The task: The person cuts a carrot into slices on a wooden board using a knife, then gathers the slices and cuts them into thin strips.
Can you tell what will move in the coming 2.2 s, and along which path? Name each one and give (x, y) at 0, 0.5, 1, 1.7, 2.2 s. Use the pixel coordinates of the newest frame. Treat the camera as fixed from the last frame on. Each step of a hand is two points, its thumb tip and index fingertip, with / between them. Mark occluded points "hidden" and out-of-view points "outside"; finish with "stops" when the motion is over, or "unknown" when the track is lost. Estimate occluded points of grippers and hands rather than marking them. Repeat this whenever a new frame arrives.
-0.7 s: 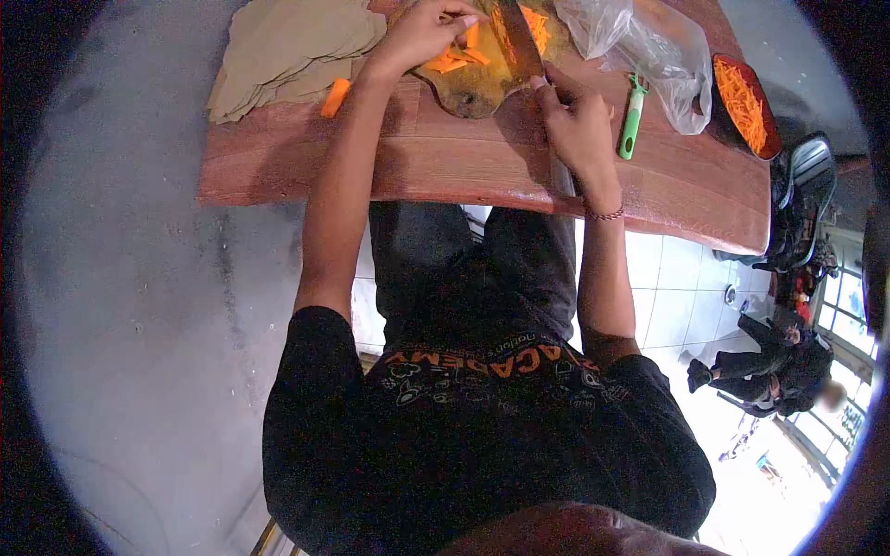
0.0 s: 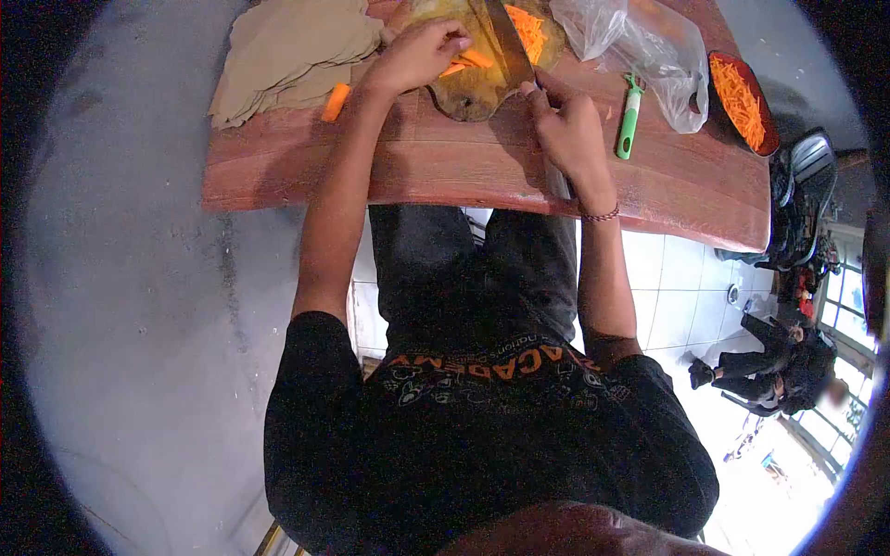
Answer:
left hand: (470, 45)/(466, 38) (466, 61)/(461, 42) (475, 57)/(475, 39) (480, 68)/(475, 44) (467, 46)/(465, 30)

